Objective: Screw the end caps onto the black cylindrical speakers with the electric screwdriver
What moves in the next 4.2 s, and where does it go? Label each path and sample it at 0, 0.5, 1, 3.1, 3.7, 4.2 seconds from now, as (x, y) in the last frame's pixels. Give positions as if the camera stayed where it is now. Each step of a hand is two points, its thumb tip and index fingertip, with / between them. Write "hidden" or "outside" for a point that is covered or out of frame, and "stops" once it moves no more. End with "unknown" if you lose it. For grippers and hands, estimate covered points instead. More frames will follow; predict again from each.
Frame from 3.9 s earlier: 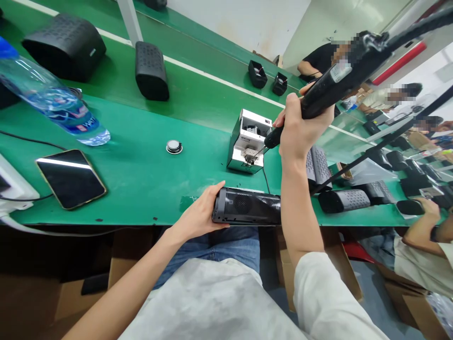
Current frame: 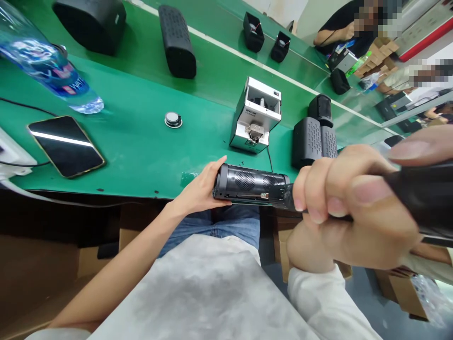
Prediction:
black electric screwdriver: hidden (320, 189) (371, 162) hidden (391, 206) outside
black cylindrical speaker: (252, 186) (248, 185) (247, 186) (251, 185) (242, 185) (250, 185)
left hand: (229, 203)/(225, 156) (231, 203)/(226, 156) (226, 200)/(226, 156) (228, 200)/(226, 158) (226, 191)/(221, 158) (224, 200)/(224, 156)

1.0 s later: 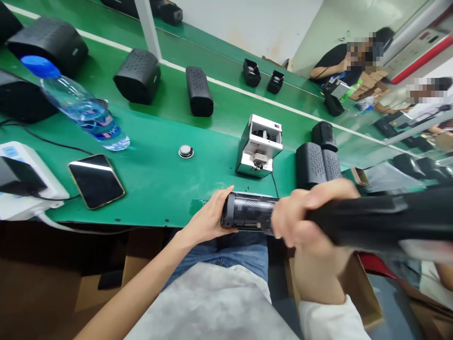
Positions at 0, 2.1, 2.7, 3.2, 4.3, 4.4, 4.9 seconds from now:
black electric screwdriver: (361, 221) hidden (401, 246) (422, 111) (338, 94) (339, 89) (452, 158)
left hand: (234, 227)/(234, 185) (236, 227)/(234, 186) (234, 217)/(229, 185) (232, 227)/(232, 184) (233, 226)/(233, 184) stops

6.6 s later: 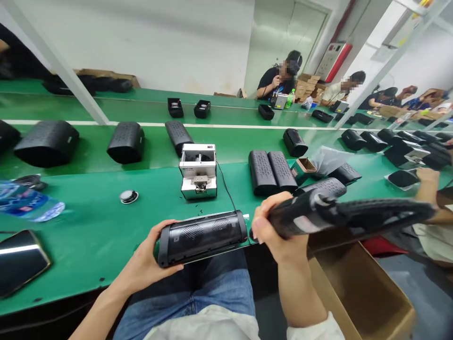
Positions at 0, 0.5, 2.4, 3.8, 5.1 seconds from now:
black electric screwdriver: (294, 217) (359, 227) (282, 225) (193, 120) (149, 148)
black cylindrical speaker: (203, 238) (251, 164) (232, 136) stops
black cylindrical speaker: (126, 142) (126, 142) hidden (204, 238) (201, 237)
left hand: (180, 256)/(174, 222) (238, 168)/(229, 168) unknown
right hand: (260, 215)/(269, 210) (338, 223)/(334, 220) (279, 211)/(273, 212) (169, 128)/(178, 129) (138, 144)/(145, 134)

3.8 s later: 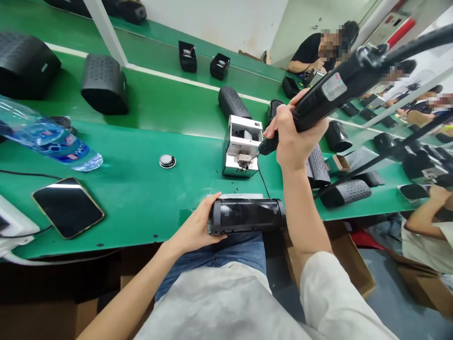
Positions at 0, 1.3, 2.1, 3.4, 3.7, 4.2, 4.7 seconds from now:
black electric screwdriver: (322, 99) (307, 131) (238, 145) (313, 93) (304, 90) (312, 107) (330, 140)
black cylindrical speaker: (247, 215) (238, 215) (221, 218) (243, 213) stops
left hand: (223, 233)/(222, 193) (227, 236)/(220, 192) (226, 242)/(223, 200) (222, 230)/(219, 192) stops
right hand: (281, 102)/(285, 103) (276, 119)/(298, 110) (202, 158)/(215, 155) (273, 93)/(282, 101) (270, 86)/(279, 93) (273, 102)/(284, 109) (307, 130)/(319, 125)

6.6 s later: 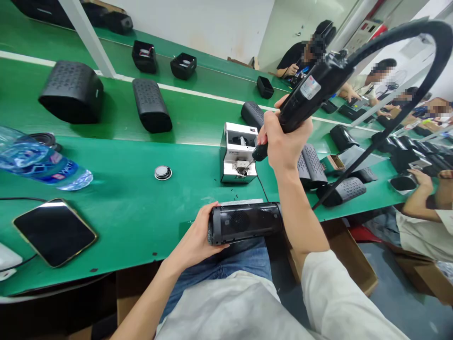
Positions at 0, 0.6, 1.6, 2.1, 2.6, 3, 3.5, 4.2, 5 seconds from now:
black electric screwdriver: (304, 100) (326, 140) (291, 170) (330, 119) (304, 102) (296, 104) (350, 141) (324, 166) (326, 162)
right hand: (264, 109)/(275, 108) (289, 128)/(307, 127) (252, 175)/(267, 172) (297, 107)/(316, 112) (271, 105)/(284, 109) (265, 109)/(278, 112) (322, 128)/(335, 131) (281, 169)/(297, 165) (293, 168)/(301, 158)

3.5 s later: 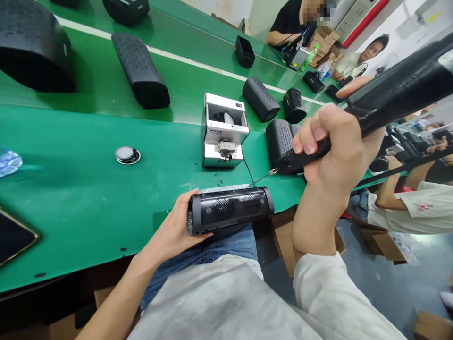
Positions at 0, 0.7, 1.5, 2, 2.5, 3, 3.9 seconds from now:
black electric screwdriver: (365, 111) (323, 147) (329, 141) (308, 63) (381, 106) (401, 131) (342, 146)
right hand: (330, 90)/(344, 99) (271, 151)/(290, 146) (287, 148)/(296, 136) (261, 71)/(275, 68) (334, 95)/(356, 92) (349, 121)/(372, 116) (296, 149)/(310, 148)

